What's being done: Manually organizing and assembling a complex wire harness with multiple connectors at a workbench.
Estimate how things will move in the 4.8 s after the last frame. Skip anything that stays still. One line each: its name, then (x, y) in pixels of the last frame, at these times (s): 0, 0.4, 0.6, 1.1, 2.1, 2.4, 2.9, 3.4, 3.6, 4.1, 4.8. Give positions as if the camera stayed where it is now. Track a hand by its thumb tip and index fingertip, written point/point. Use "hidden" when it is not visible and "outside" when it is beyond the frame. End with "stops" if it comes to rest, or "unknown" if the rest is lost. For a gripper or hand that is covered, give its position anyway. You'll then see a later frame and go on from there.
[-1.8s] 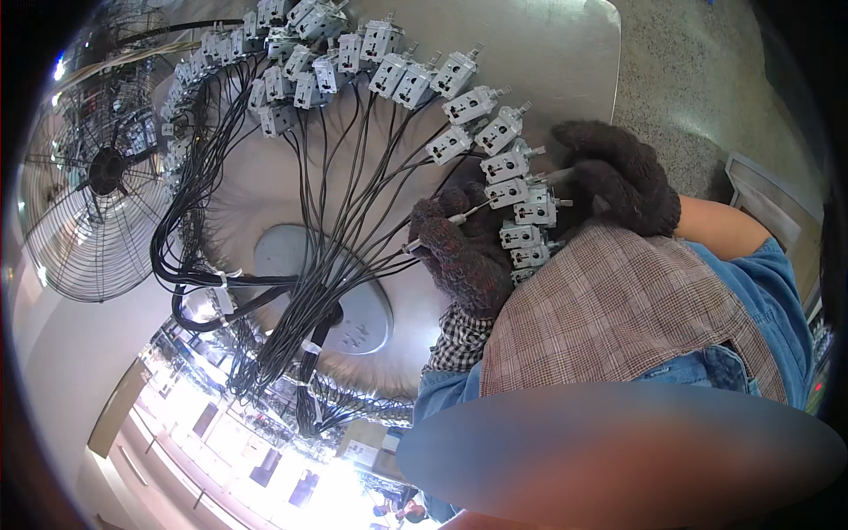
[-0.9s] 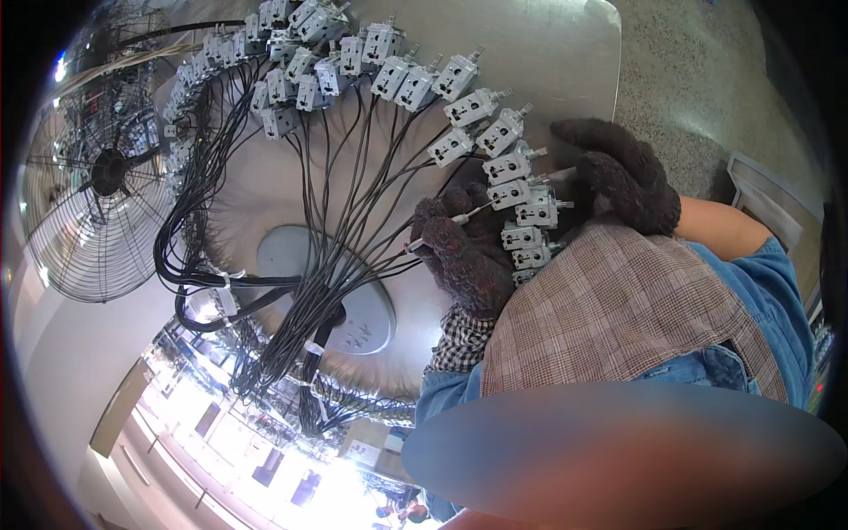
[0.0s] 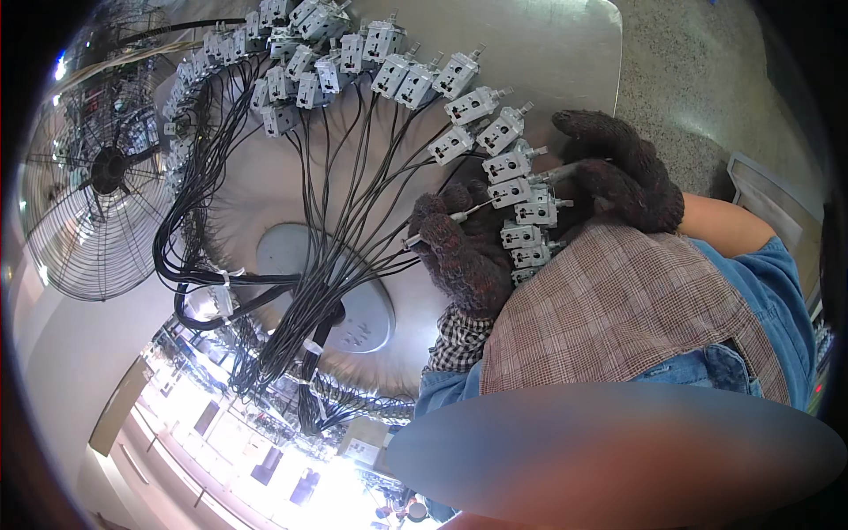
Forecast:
slim metal screwdriver with end cap: (454, 219) (457, 218) (457, 219) (455, 223) (463, 233) (476, 236) (479, 231) stops
gray-handled screwdriver: (564, 171) (564, 173) (563, 173) (564, 175) (590, 182) (597, 202) (592, 201) stops
left hand: (429, 224)/(446, 204) (431, 224)/(440, 199) (435, 228)/(442, 200) (429, 233)/(441, 205) (443, 247)/(457, 216) (450, 244)/(463, 223) (454, 243)/(464, 211) (452, 238)/(470, 214) (452, 243)/(457, 208) (445, 238)/(456, 203) (450, 235)/(438, 195)
right hand: (582, 183)/(572, 139) (581, 180)/(572, 153) (585, 181)/(568, 148) (586, 186)/(577, 158) (610, 196)/(610, 158) (616, 203)/(616, 179) (611, 204)/(612, 183) (611, 206)/(596, 172) (615, 203)/(602, 166) (617, 197)/(600, 163) (613, 197)/(592, 174)

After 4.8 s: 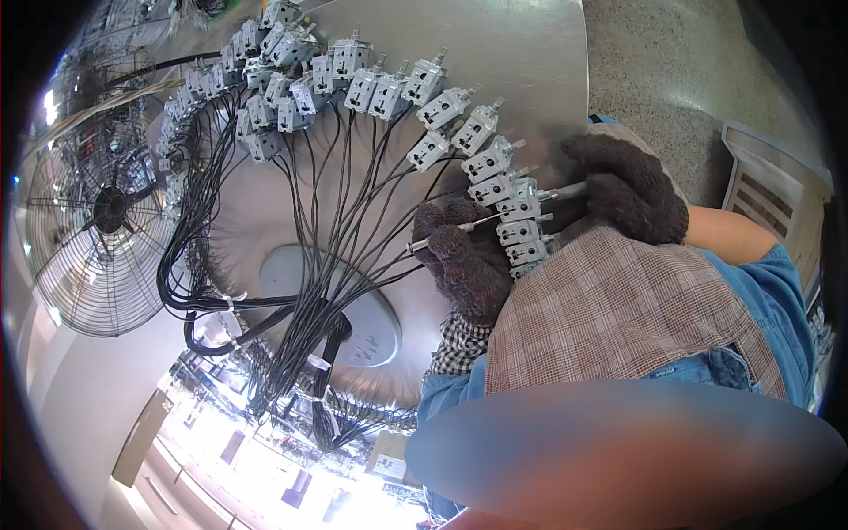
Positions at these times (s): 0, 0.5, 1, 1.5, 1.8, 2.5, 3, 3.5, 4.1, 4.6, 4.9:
slim metal screwdriver with end cap: (462, 229) (464, 227) (462, 229) (464, 228) (464, 228) (464, 228) (461, 243) stops
gray-handled screwdriver: (572, 191) (571, 193) (572, 193) (575, 194) (573, 196) (573, 196) (580, 200) (572, 206) (566, 209) stops
left hand: (437, 242)/(423, 204) (439, 238)/(426, 203) (436, 245)/(422, 209) (435, 245)/(426, 203) (434, 241)/(426, 202) (435, 241)/(427, 198) (436, 257)/(434, 226) (435, 267)/(430, 232) (440, 267)/(433, 235) (442, 263)/(447, 246) (441, 263)/(428, 233)
right hand: (597, 183)/(574, 163) (596, 183)/(569, 160) (602, 184)/(575, 152) (601, 191)/(580, 161) (599, 195)/(578, 160) (600, 196)/(578, 160) (604, 197)/(593, 172) (599, 192)/(575, 160) (590, 202)/(564, 174) (592, 216)/(564, 179) (594, 204)/(565, 177)

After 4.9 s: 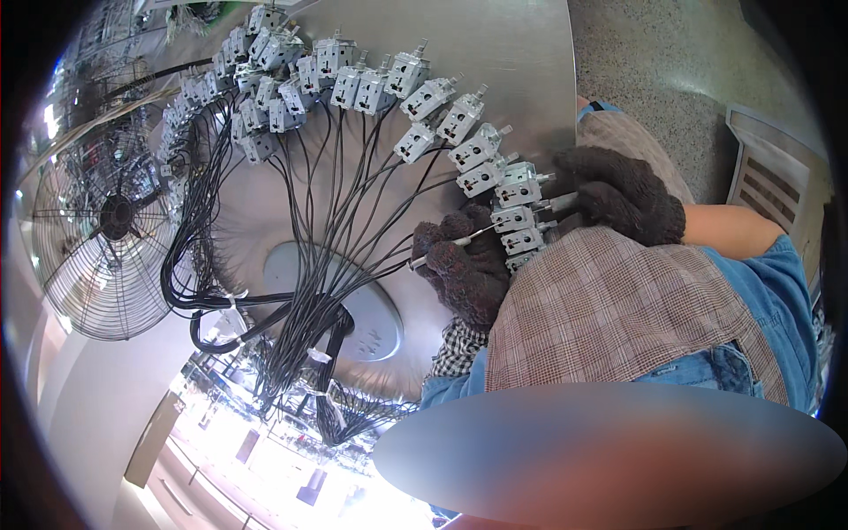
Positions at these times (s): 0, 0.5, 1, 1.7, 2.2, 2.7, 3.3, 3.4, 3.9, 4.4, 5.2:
slim metal screwdriver with end cap: (460, 242) (458, 242) (459, 241) (461, 237) (460, 236) (461, 239) (462, 237) (461, 237) (461, 237) (462, 238) (450, 227)
gray-handled screwdriver: (562, 203) (560, 201) (561, 200) (563, 197) (564, 196) (565, 197) (564, 197) (564, 197) (565, 194) (566, 196) (548, 191)
left hand: (435, 259)/(421, 229) (434, 257)/(421, 228) (435, 258)/(422, 226) (440, 251)/(428, 219) (437, 247)/(432, 219) (440, 250)/(432, 217) (436, 252)/(425, 221) (440, 252)/(428, 222) (441, 255)/(433, 222) (439, 245)/(446, 222) (425, 237)/(422, 207)
right hand: (590, 193)/(560, 167) (587, 205)/(564, 171) (585, 205)/(569, 187) (590, 202)/(567, 182) (591, 193)/(567, 164) (592, 193)/(571, 161) (590, 189)/(563, 167) (590, 184)/(563, 163) (589, 177)/(560, 154) (591, 191)/(564, 152) (574, 186)/(539, 158)

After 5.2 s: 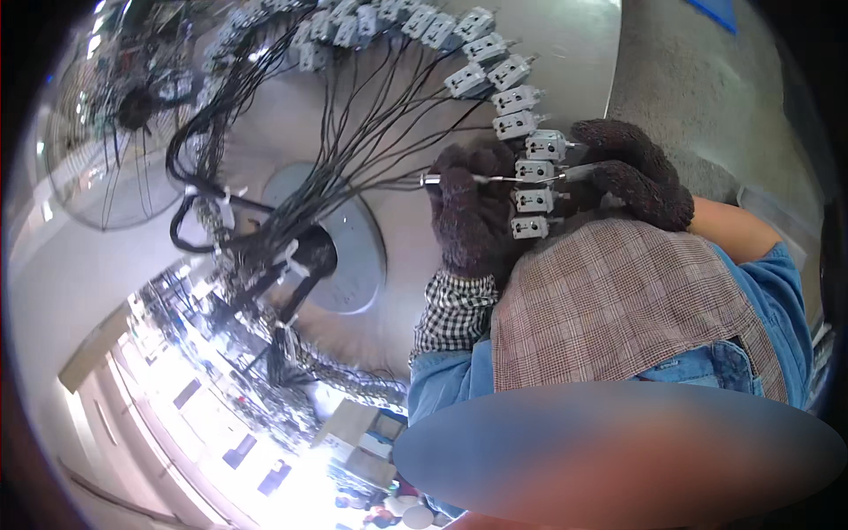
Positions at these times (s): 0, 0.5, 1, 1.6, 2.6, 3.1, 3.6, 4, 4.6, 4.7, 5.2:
slim metal screwdriver with end cap: (477, 179) (463, 180) (387, 274) (336, 341) (399, 343) (470, 196) (531, 191) (537, 165) (534, 168) (533, 168) (514, 174)
gray-handled screwdriver: (579, 172) hidden hidden hidden hidden (531, 128) (539, 130) (564, 137) (565, 153) (587, 130) (604, 141)
black wire harness with metal connectors: (307, 215) (307, 215) (300, 197) (323, 210) (360, 235) (357, 223) stops
left hand: (450, 180)/(456, 153) (449, 173)/(474, 153) (300, 364)/(287, 356) (342, 331)/(325, 326) (395, 307)/(381, 300) (469, 202)/(465, 179) (558, 203)/(537, 178) (517, 165)/(539, 142) (520, 168)/(540, 149) (506, 171)/(525, 150) (496, 172)/(506, 160)
right hand: (604, 174)/(578, 141) (560, 212)/(537, 200) (553, 165)/(533, 161) (550, 186)/(528, 166) (539, 134)/(519, 115) (549, 138)/(531, 114) (562, 139)/(547, 124) (585, 155)/(581, 135) (586, 165)/(587, 149) (601, 151)/(601, 135) (629, 131)/(612, 124)

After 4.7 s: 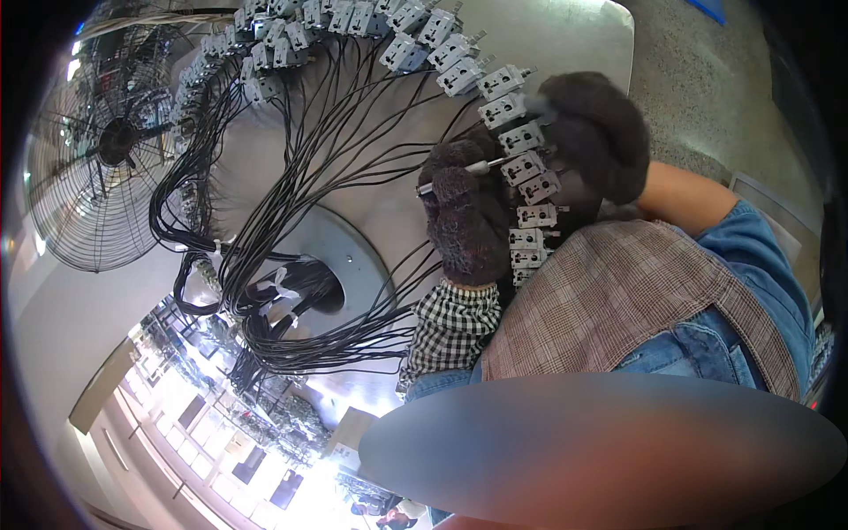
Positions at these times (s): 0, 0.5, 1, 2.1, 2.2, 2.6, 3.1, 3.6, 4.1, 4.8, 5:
slim metal screwdriver with end cap: (473, 168) (453, 179) (447, 175) (447, 174) (447, 175) (446, 174) (445, 177) (455, 209) (453, 204) stops
gray-handled screwdriver: (535, 107) (563, 123) (551, 129) (547, 124) (547, 126) (547, 127) (547, 128) (556, 147) stops
left hand: (437, 175)/(463, 148) (429, 179)/(444, 163) (418, 171)/(455, 152) (410, 177)/(453, 145) (413, 175)/(458, 147) (427, 172)/(457, 154) (424, 169)/(459, 146) (428, 211)/(458, 182) (424, 199)/(459, 180) (422, 196)/(462, 178) (429, 196)/(464, 178)
right hand: (559, 133)/(553, 109) (593, 106)/(572, 101) (576, 122)/(557, 107) (571, 99)/(552, 71) (567, 98)/(546, 88) (564, 97)/(544, 92) (567, 113)/(542, 90) (577, 125)/(553, 101) (567, 133)/(543, 114) (570, 133)/(547, 112) (576, 112)/(551, 95)

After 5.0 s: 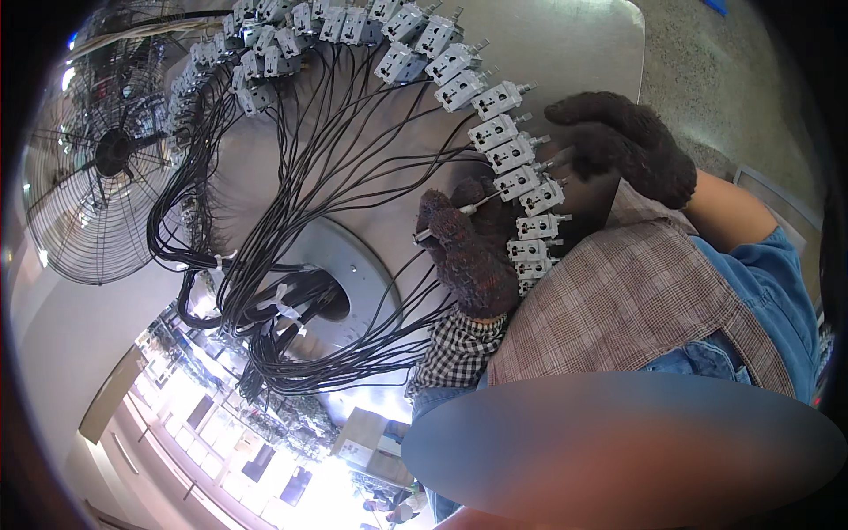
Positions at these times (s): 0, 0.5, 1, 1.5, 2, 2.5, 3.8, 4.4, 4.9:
slim metal screwdriver with end cap: (464, 212) (465, 213) (465, 214) (466, 215) (466, 216) (475, 228) stops
gray-handled screwdriver: (564, 155) (565, 154) (565, 155) (565, 155) (565, 156) (599, 166) (575, 171) stops
left hand: (437, 207)/(473, 187) (438, 203)/(463, 181) (437, 206)/(469, 190) (439, 207)/(473, 193) (430, 213)/(480, 170) (446, 228)/(464, 204) (449, 246)/(452, 203) (467, 235)/(470, 210) (447, 243)/(460, 208)
right hand: (591, 121)/(564, 102) (579, 121)/(557, 114) (588, 132)/(560, 98) (588, 131)/(559, 103) (585, 133)/(558, 104) (631, 139)/(603, 110) (591, 147)/(568, 134) (587, 135)/(568, 136) (586, 137)/(564, 138)

